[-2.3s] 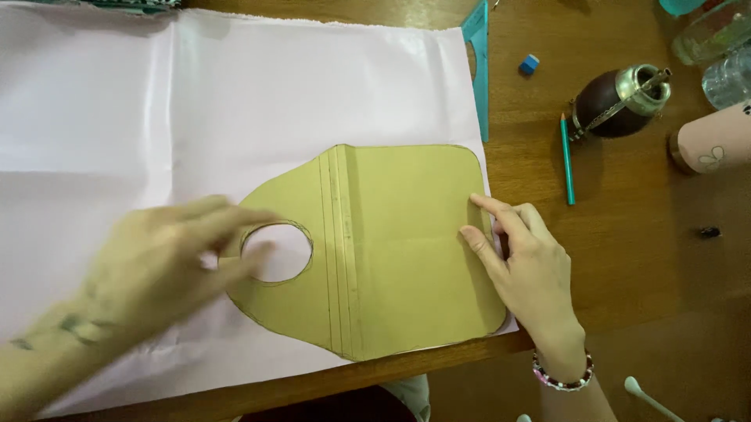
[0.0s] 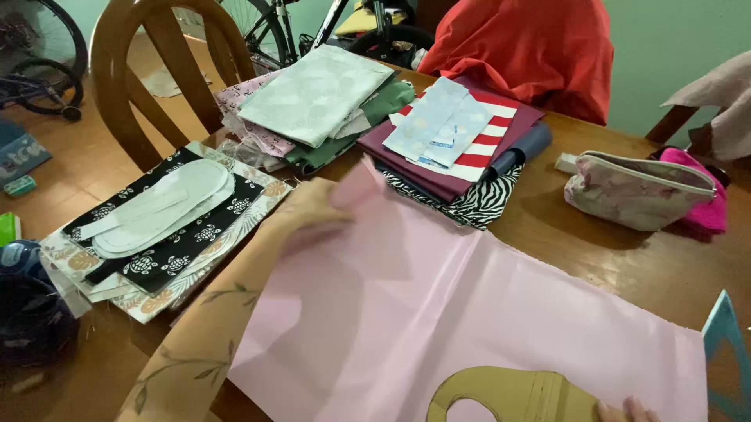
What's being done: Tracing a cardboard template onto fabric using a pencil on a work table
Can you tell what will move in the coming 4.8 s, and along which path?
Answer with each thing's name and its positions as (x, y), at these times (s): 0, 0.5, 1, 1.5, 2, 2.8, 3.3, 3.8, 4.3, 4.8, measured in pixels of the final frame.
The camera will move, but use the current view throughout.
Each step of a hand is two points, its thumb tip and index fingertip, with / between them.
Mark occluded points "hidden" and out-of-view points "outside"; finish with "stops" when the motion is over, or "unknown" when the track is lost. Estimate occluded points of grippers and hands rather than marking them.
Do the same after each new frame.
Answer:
pink fabric sheet: (458, 316) (445, 319) (434, 319) (423, 314) (426, 314) (388, 303) (368, 298) (460, 311) stops
cardboard bib template: hidden (531, 408) (539, 418) outside (525, 409) outside outside outside outside outside
left hand: (360, 226)/(340, 199) (320, 213)/(335, 208) (377, 183)/(357, 173) (458, 162)/(458, 127) (337, 200)/(312, 197) unknown

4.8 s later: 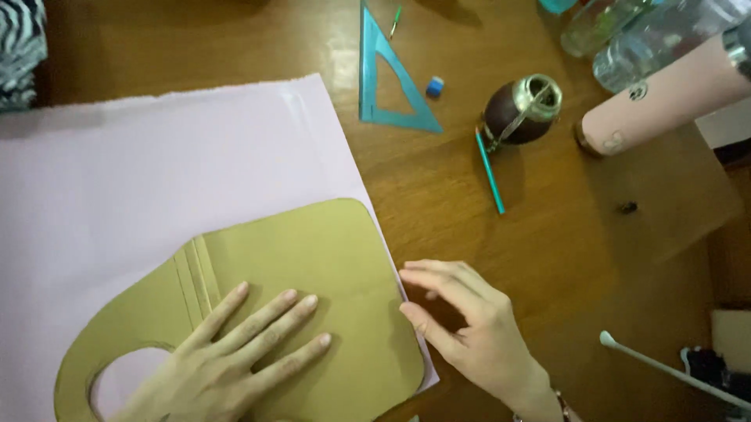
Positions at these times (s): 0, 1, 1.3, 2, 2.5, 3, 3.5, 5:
cardboard bib template: (258, 322) (268, 328) (268, 326) (275, 316) (278, 309) (273, 310) (274, 310) (272, 327)
left hand: (290, 402)/(329, 338) outside/(340, 338) outside/(339, 338) (307, 411)/(339, 334) (310, 396)/(340, 333) (301, 391)/(331, 333) (309, 402)/(328, 334) (312, 400)/(329, 332)
right hand: (405, 307)/(403, 278) (412, 354)/(416, 313) (396, 357)/(395, 316) (401, 341)/(377, 259) (409, 346)/(373, 230) (407, 342)/(375, 230) (409, 343)/(373, 230) (410, 350)/(372, 230)

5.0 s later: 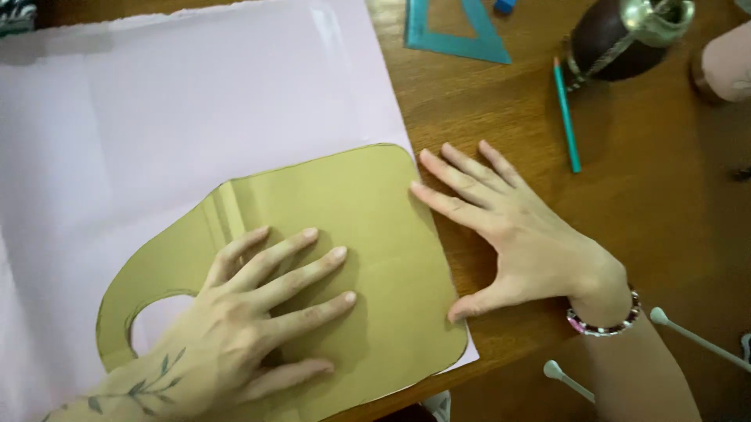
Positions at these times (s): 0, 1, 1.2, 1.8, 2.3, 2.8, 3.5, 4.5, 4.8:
left hand: (334, 367)/(356, 298) (325, 377)/(363, 303) (325, 374)/(362, 302) (323, 372)/(362, 302) (321, 369)/(361, 301) (295, 380)/(369, 351) (317, 398)/(362, 345) (327, 396)/(367, 343) (326, 395)/(369, 340)

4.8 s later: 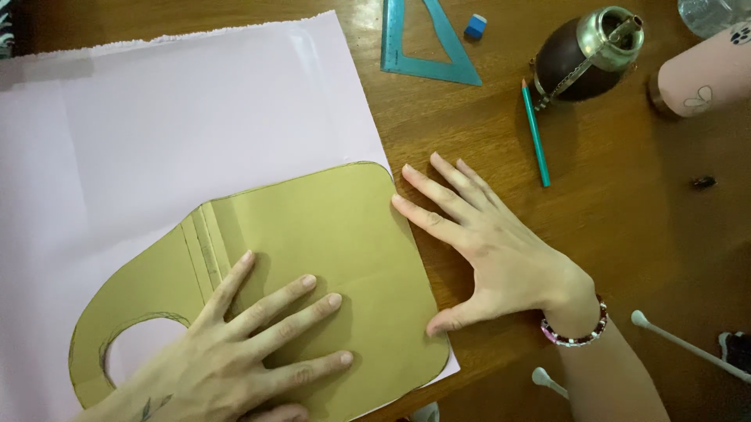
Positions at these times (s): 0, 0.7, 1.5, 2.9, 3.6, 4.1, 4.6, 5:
cardboard bib template: (270, 297) (272, 295) (272, 297) (273, 305) (277, 308) (272, 311) (274, 318) (274, 318)
left hand: (310, 415)/(352, 357) (315, 414)/(352, 356) (313, 408)/(354, 356) (311, 414)/(352, 361) outside/(352, 363) outside/(350, 364) (370, 383)/(347, 344) outside/(417, 312)
right hand: (424, 338)/(393, 200) (421, 347)/(392, 215) stops

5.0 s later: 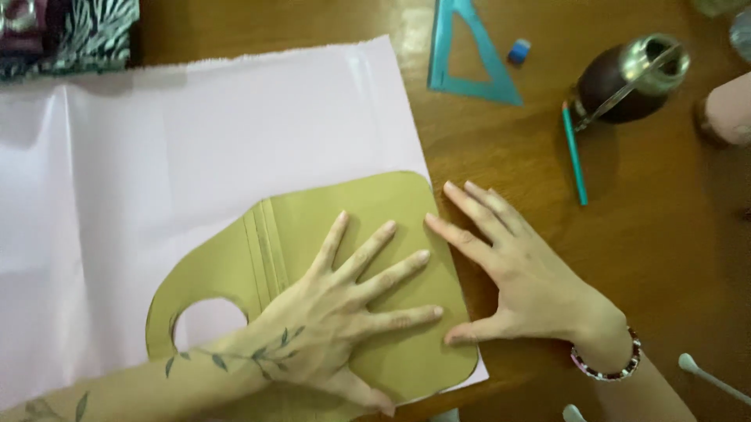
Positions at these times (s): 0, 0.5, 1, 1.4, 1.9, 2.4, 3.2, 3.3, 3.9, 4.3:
teal triangular set square: (465, 56) (456, 29) (457, 28) (399, 67) (341, 216) (365, 276) (372, 315) (375, 317) (394, 344) (414, 349)
left hand: (392, 417)/(449, 313) (387, 420)/(445, 319) outside/(440, 322) outside/(442, 323) (392, 393)/(406, 333) (397, 412)/(410, 287) (383, 310)/(407, 275) (384, 322)/(410, 276) (369, 373)/(427, 296) (359, 400)/(427, 306)
right hand: (443, 347)/(427, 218) (446, 109)/(437, 72) (448, 104)/(442, 81) (412, 178)/(366, 65) (438, 235)/(323, 226) (420, 345)/(411, 327) (428, 347)/(435, 329) (426, 351)/(451, 342) (452, 380)/(452, 356) (468, 381)/(466, 366)

